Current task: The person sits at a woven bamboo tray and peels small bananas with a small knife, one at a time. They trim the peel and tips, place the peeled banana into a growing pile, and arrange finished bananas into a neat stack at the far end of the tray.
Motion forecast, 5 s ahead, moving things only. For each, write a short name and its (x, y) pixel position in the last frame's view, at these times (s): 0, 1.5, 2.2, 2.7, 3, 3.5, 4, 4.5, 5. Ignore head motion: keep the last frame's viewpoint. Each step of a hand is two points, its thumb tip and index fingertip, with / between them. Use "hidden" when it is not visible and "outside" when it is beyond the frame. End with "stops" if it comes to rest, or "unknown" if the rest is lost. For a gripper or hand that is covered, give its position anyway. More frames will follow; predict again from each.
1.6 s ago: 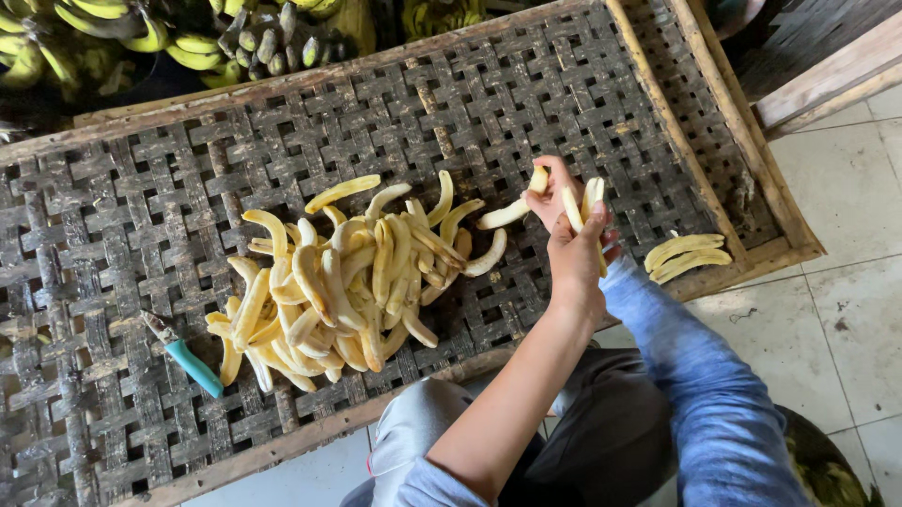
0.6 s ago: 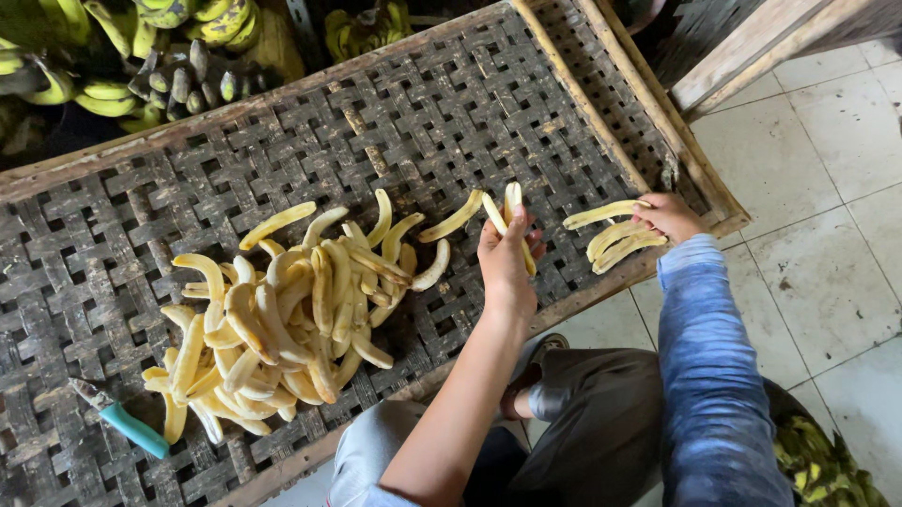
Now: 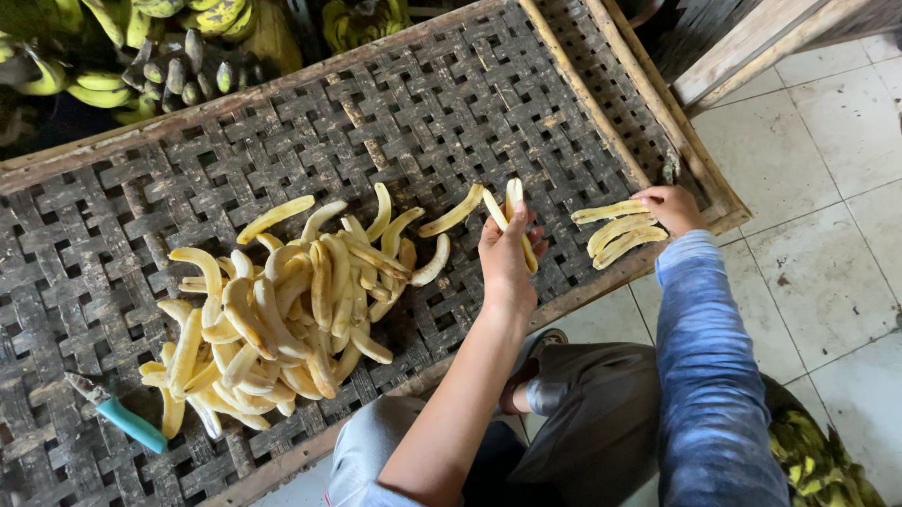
bunch of peeled banana slices: (507, 210) (518, 203) (509, 208) (489, 182) (497, 187) (520, 197) (526, 197) (496, 188) (495, 184)
peeled banana slice: (454, 214) (454, 214) (436, 232) (494, 170) (571, 194) (600, 201) (590, 197) stops
left hand: (519, 205)/(520, 209) (532, 201)/(534, 205) (523, 208)/(523, 211) (506, 185)/(504, 185) (512, 190)/(510, 194) (535, 199)/(533, 204) (542, 200)/(538, 204) (512, 188)/(509, 192) (511, 183)/(508, 189)
right hand: (629, 190)/(623, 186) (539, 208)/(535, 204) (437, 237)/(429, 217) (468, 175)/(470, 144) (578, 162)/(583, 149) (616, 168)/(612, 163) (492, 179)/(485, 177) (343, 208)/(366, 184) (354, 260)/(368, 240)

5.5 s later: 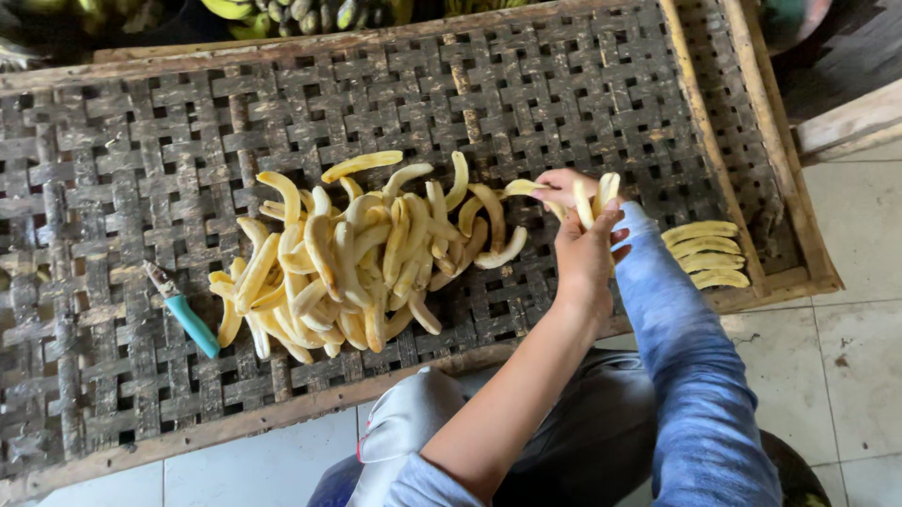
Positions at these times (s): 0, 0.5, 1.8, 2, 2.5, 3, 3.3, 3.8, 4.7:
bunch of peeled banana slices: (595, 199) (578, 211) (617, 209) (619, 208) (593, 199) (580, 202) (584, 207) (581, 211) (595, 195)
peeled banana slice: (527, 189) (670, 215) (685, 216) stops
brownish peeled banana slice: (492, 211) (492, 211) (488, 213) (491, 211) (541, 201) (562, 204) (665, 202) (681, 205) (674, 204)
left hand: (612, 205)/(610, 204) (593, 215)/(592, 216) (634, 216)/(624, 214) (636, 214)/(626, 211) (610, 206)/(605, 205) (599, 210)/(596, 211) (599, 213)/(596, 217) (598, 217)/(593, 223) (613, 201)/(607, 200)
right hand: (509, 190)/(513, 192) (661, 200)/(655, 206) (473, 201)/(485, 182) (474, 210)/(482, 193) (574, 182)/(568, 178) (589, 187)/(592, 177) (690, 190)/(686, 179) (713, 193)/(713, 178) (402, 257)/(376, 237)

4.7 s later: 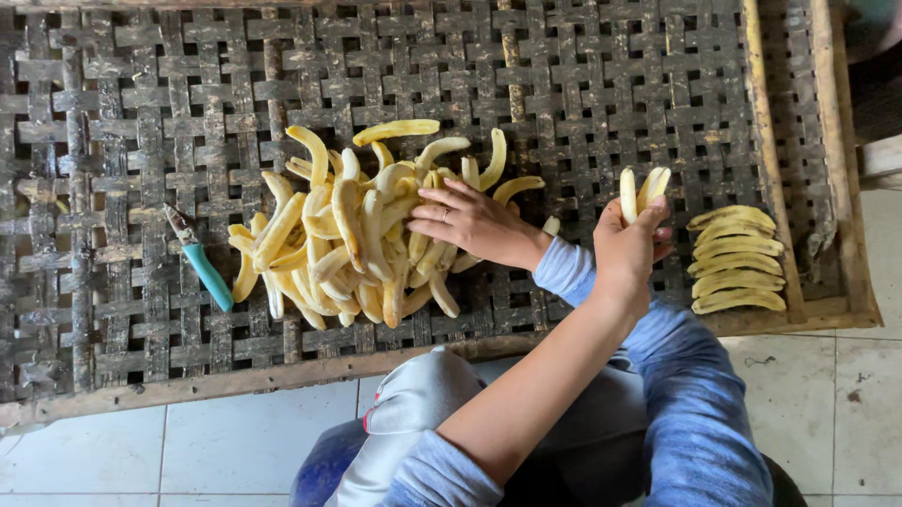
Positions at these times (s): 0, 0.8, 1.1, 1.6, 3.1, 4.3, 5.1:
bunch of peeled banana slices: (641, 193) (649, 196) (654, 197) (634, 197) (629, 188) (606, 206) (622, 201)
peeled banana slice: (420, 234) (433, 236) (465, 179) (689, 171) (739, 198) stops
peeled banana slice: hidden hidden hidden hidden (439, 234) (711, 166) (743, 180)
left hand: (661, 202)/(653, 200) (668, 204)/(660, 204) (671, 205)/(663, 205) (651, 207)/(646, 206) (644, 197)/(638, 190) (621, 211)/(615, 207) (636, 213)/(629, 208)
right hand: (430, 234)/(406, 210) (410, 213)/(391, 193) (468, 120)/(453, 100) (691, 154)/(685, 156) (427, 228)/(417, 209) (726, 152)/(719, 138) (659, 144)/(650, 126)

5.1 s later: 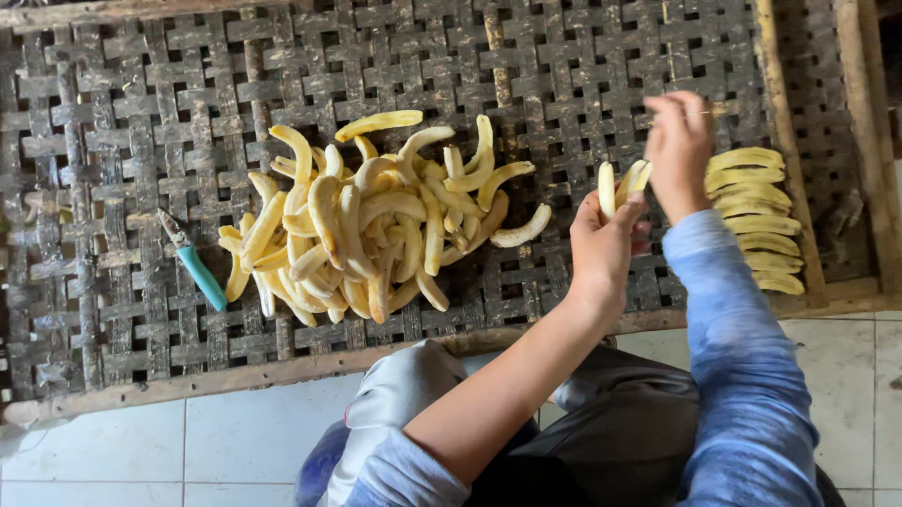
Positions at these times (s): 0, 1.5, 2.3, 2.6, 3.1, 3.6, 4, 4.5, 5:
bunch of peeled banana slices: (622, 186) (634, 179) (627, 194) (628, 203) (631, 202) (619, 185) (641, 199) (641, 215) (647, 254)
peeled banana slice: hidden (432, 200) (714, 134) (727, 142) stops
peeled banana slice: hidden (469, 156) (519, 135) (519, 135) (519, 135) (491, 139) (530, 136) (615, 99) (714, 124)
left hand: (635, 198)/(630, 192) (649, 188)/(642, 182) (642, 202)/(637, 202) (640, 216)/(633, 210) (642, 214)/(636, 208) (630, 196)/(623, 189) (651, 209)/(642, 200) (649, 226)/(645, 220) (658, 264)/(652, 262)
right hand: (664, 122)/(653, 103) (449, 171)/(456, 163) (756, 113)/(749, 108) (764, 129)/(759, 118) (694, 94)/(687, 87) (492, 151)/(496, 130) (520, 141)/(514, 131) (653, 82)/(650, 71) (759, 101)/(750, 90)

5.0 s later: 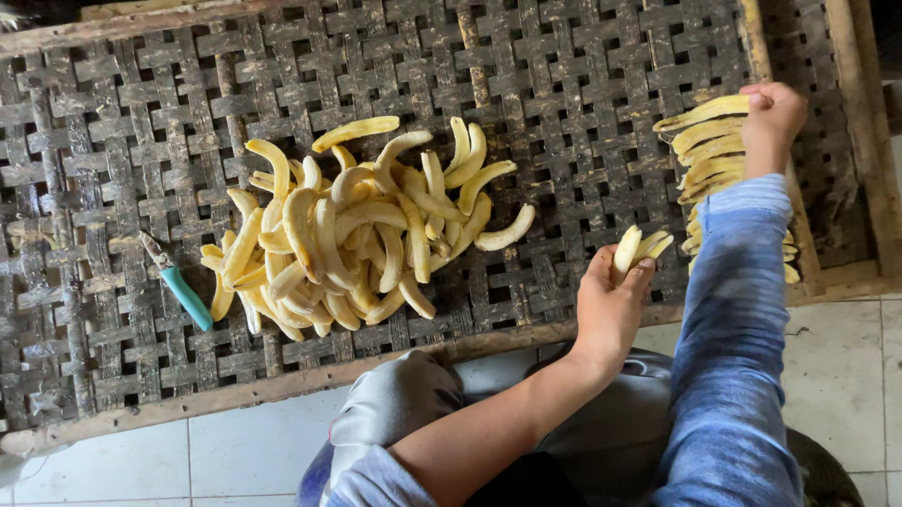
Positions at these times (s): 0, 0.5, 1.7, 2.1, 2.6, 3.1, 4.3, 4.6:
bunch of peeled banana slices: (640, 249) (625, 245) (629, 198) (622, 204) (622, 205) (582, 184) (576, 191) (590, 195)
peeled banana slice: hidden hidden (449, 256) (450, 271) (449, 267) (651, 115) (674, 101) (693, 97)
left hand: (650, 259)/(645, 257) (634, 259)/(631, 256) (640, 207)/(632, 202) (634, 214)/(625, 207) (633, 214)/(623, 206) (599, 193)/(596, 190) (591, 199)/(586, 195) (605, 200)/(599, 198)
right hand: (752, 82)/(742, 71) (793, 93)/(794, 68) (457, 263)/(453, 246) (451, 274)/(452, 249) (457, 255)/(448, 239) (634, 92)/(624, 100) (667, 85)/(660, 96) (686, 87)/(675, 67)

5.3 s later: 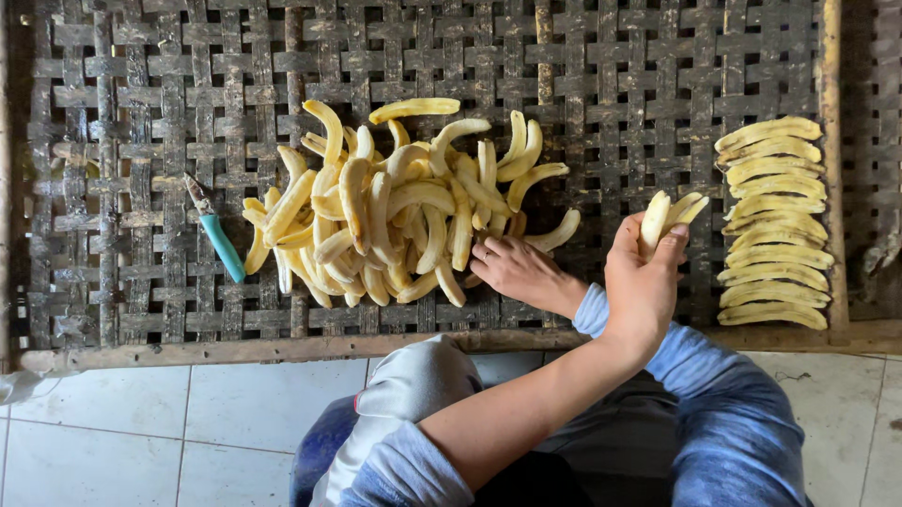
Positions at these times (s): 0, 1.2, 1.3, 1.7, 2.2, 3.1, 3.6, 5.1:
bunch of peeled banana slices: (669, 217) (611, 262) (604, 262) (612, 268) (616, 216) (654, 237) hidden (701, 299)
long peeled banana slice: (476, 276) (763, 111) (771, 112) (790, 111) stops
peeled banana slice: hidden hidden hidden (638, 261) (657, 262) (707, 321) stops
left hand: (680, 229)/(671, 222) (630, 267)/(628, 255) (624, 269)/(621, 258) (604, 240)/(633, 246) (647, 240)/(648, 236) (666, 247)/(658, 235) (685, 248)/(668, 231) (706, 215)/(709, 201)
right hand: (484, 269)/(472, 257) (803, 92)/(816, 81) (807, 98)/(825, 80) (786, 86)/(788, 73) (673, 241)/(673, 231) (682, 259)/(667, 259) (676, 270)/(674, 265) (668, 268)/(665, 258)

